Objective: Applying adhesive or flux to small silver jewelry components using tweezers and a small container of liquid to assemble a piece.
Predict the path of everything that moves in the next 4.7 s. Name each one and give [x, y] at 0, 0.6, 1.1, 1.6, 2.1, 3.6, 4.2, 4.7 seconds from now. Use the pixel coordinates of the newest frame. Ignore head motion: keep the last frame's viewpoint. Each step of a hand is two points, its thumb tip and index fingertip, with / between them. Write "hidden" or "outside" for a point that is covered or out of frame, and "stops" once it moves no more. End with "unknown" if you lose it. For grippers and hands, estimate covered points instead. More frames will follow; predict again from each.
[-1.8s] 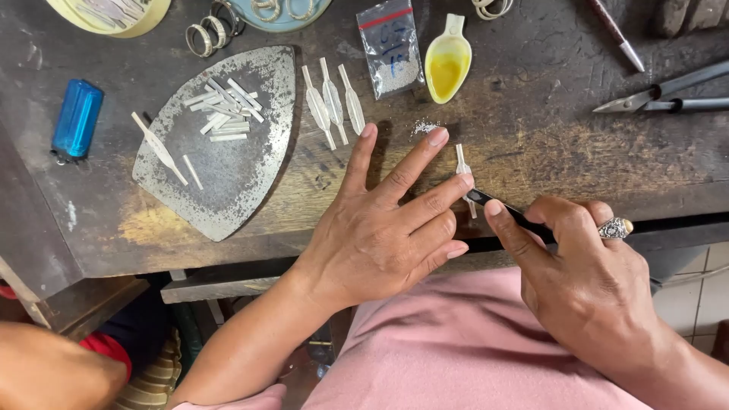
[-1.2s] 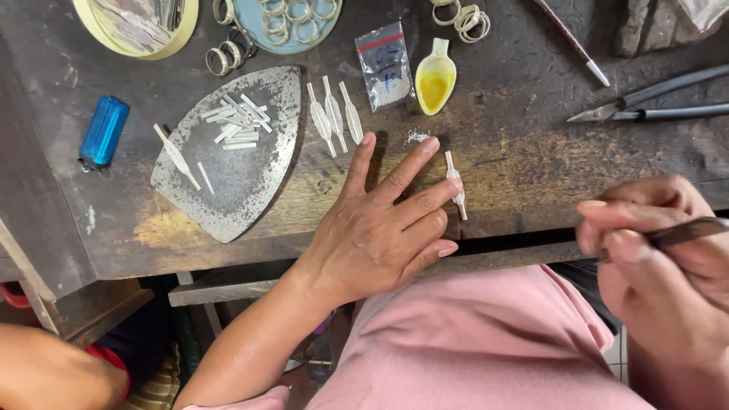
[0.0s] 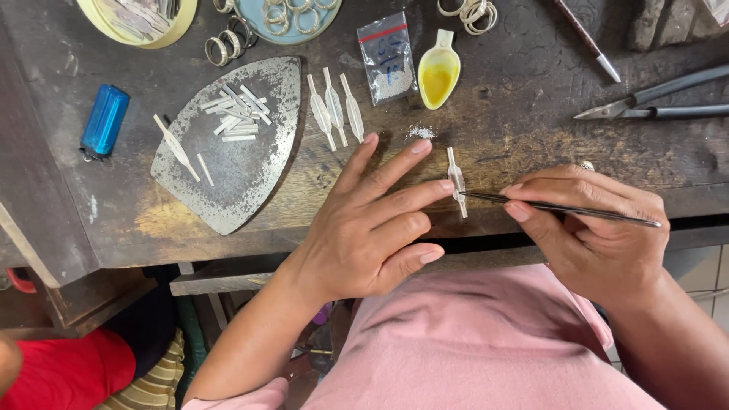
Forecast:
dark metal tweezers: [560, 208] [588, 195] [567, 176] [593, 198] [557, 223] [519, 213] [512, 214] [508, 216]
leaf-shaped silver strip: [457, 181] [457, 181] [445, 173] [444, 184] [429, 191] [414, 187] stops
left hand: [441, 250]/[424, 233] [471, 266]/[466, 240] [433, 238]/[423, 221] [421, 216]/[412, 203] [439, 215]/[424, 192] [422, 266]/[415, 245] [409, 256]/[402, 240] [412, 253]/[401, 238]
right hand: [511, 197]/[513, 196] [535, 187]/[539, 183] [513, 162]/[523, 153] [539, 185]/[544, 178] [504, 210]/[506, 211] [469, 205]/[470, 200] [465, 203]/[466, 201] [463, 206]/[461, 205]

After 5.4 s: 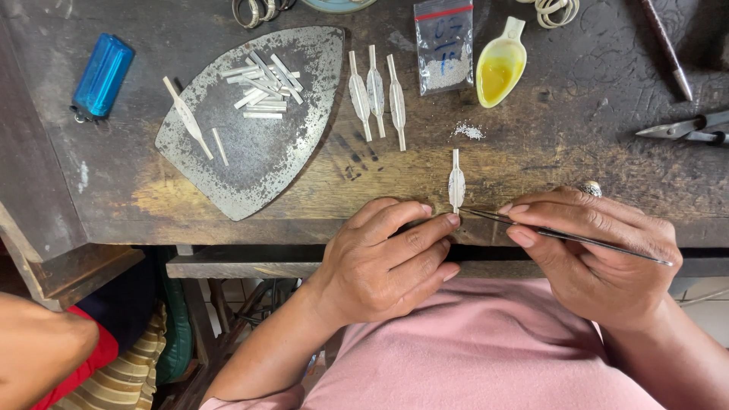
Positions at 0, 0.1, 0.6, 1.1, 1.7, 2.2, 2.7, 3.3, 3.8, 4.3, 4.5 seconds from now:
dark metal tweezers: [567, 236] [567, 236] [577, 235] [574, 233] [595, 226] [589, 229] [574, 205] [564, 204] [563, 204] [568, 206] [569, 206]
left hand: [460, 266]/[446, 248] [460, 265]/[445, 247] [457, 266]/[443, 252] [457, 268]/[440, 254] [456, 267]/[433, 259] [456, 267]/[433, 259] [462, 269]/[444, 256] stops
right hand: [514, 218]/[514, 215] [514, 218]/[515, 216] [519, 213]/[521, 214] [520, 213]/[521, 214] [535, 207]/[532, 208] [527, 207]/[529, 209] [519, 187]/[523, 185] [513, 188]/[514, 183] [512, 186]/[513, 182] [518, 187]/[518, 185] [518, 187]/[519, 187]

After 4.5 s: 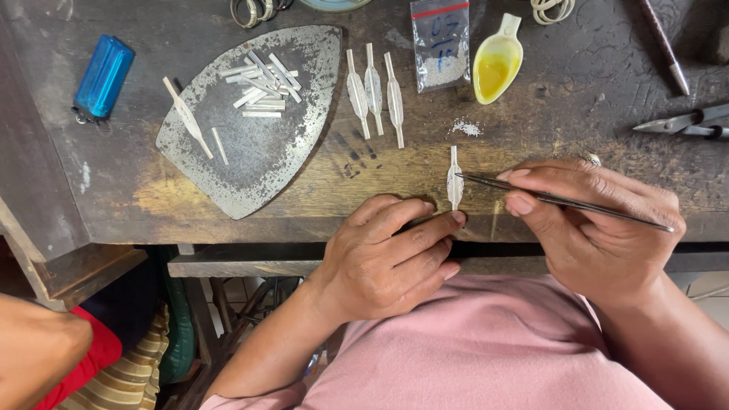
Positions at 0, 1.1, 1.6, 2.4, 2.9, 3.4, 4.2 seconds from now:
dark metal tweezers: [565, 202] [570, 229] [568, 228] [569, 232] [628, 242] [538, 220] [526, 216]
left hand: [459, 261]/[444, 248] [465, 242]/[427, 239] [465, 230]/[433, 229] [465, 230]/[433, 233] [465, 238]/[434, 234] [464, 236]/[432, 232] [450, 250]/[413, 255]
right hand: [515, 183]/[516, 183] [516, 214]/[517, 209] [516, 214]/[517, 209] [517, 212]/[514, 210] [580, 240]/[574, 218] [565, 240]/[488, 207] [547, 224]/[482, 203]

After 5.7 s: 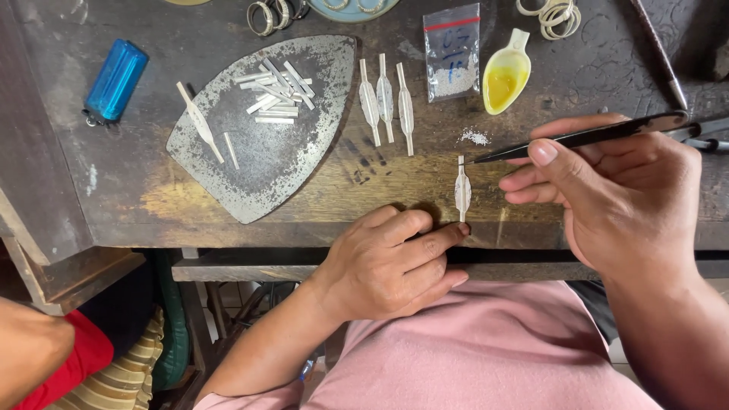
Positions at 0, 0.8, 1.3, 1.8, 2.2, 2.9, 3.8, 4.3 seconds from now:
dark metal tweezers: [579, 139] [656, 136] [646, 145] [643, 150] [639, 153] [627, 237] [618, 236] [619, 237]
leaf-shaped silver strip: [462, 191] [521, 197] [521, 203] [520, 207] [512, 207] [494, 194] stops
left hand: [473, 273]/[429, 268] [508, 262]/[515, 233] [521, 258]/[532, 251] [515, 259]/[528, 256] [510, 253]/[516, 255] [498, 241]/[507, 248] stops
right hand: [534, 144]/[530, 142] [635, 131]/[620, 137] [619, 137]/[610, 178] [626, 146]/[611, 144] [617, 152]/[604, 150] [609, 255]/[592, 228] [595, 247]/[582, 223] [594, 247]/[584, 222]

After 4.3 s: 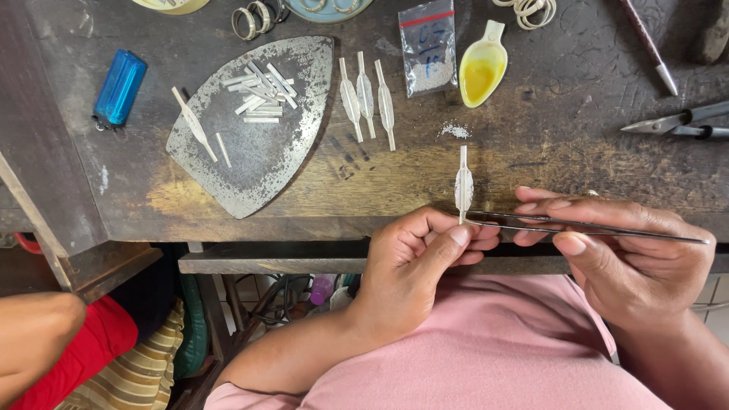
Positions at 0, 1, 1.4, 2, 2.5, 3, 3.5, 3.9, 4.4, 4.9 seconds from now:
dark metal tweezers: [587, 229] [630, 191] [607, 147] [546, 123] [619, 84] [656, 95] [682, 112] [685, 115] [693, 123] [681, 106]
leaf-shaped silver strip: [464, 188] [464, 189] [461, 199] [437, 195] [481, 157] [509, 166] [527, 178] [532, 178] [536, 185] [529, 169]
small zip bag with red stripe: [428, 47] [428, 47] [428, 47] [428, 47] [428, 47] [428, 47] [443, 47] [449, 42] outside outside
left hand: [467, 233]/[480, 238] [468, 234]/[478, 241] [462, 244]/[472, 250] [390, 251]/[404, 230] [405, 72]/outside [402, 15]/outside [411, 8]/outside outside outside outside
right hand: [560, 239]/[554, 214] [608, 195]/[584, 171] [589, 145]/[586, 189] [532, 120]/[543, 203] [602, 86]/[596, 170] [642, 95]/[631, 179] [670, 110]/[651, 195] [672, 113]/[657, 196] [677, 122]/[662, 205] [661, 106]/[651, 188]

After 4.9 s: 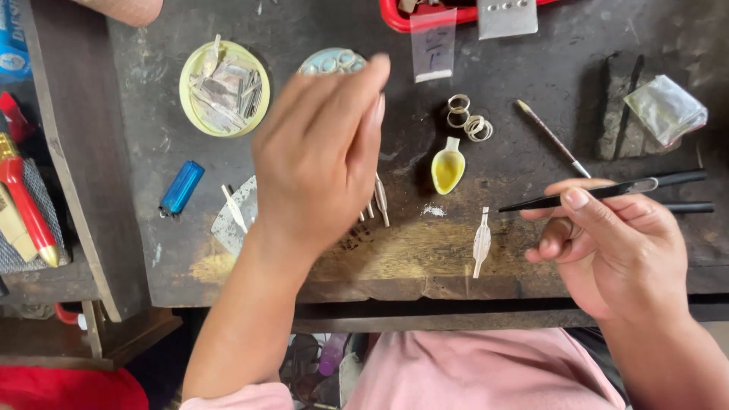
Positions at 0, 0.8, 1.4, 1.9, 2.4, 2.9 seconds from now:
dark metal tweezers: [574, 197] [437, 136] [452, 134] [463, 259] [414, 269] [413, 261]
leaf-shaped silver strip: [482, 241] [381, 195] [378, 188] stops
left hand: [377, 92]/[384, 70] [357, 273]/[352, 263] [359, 274]/[356, 264] [390, 269]/[384, 255] [389, 255]/[382, 255] [379, 257]/[377, 264]
right hand: [563, 196]/[567, 253] [426, 137]/[442, 191] [429, 138]/[426, 157] [469, 253]/[445, 249] [436, 251]/[433, 261] [432, 243]/[436, 254]

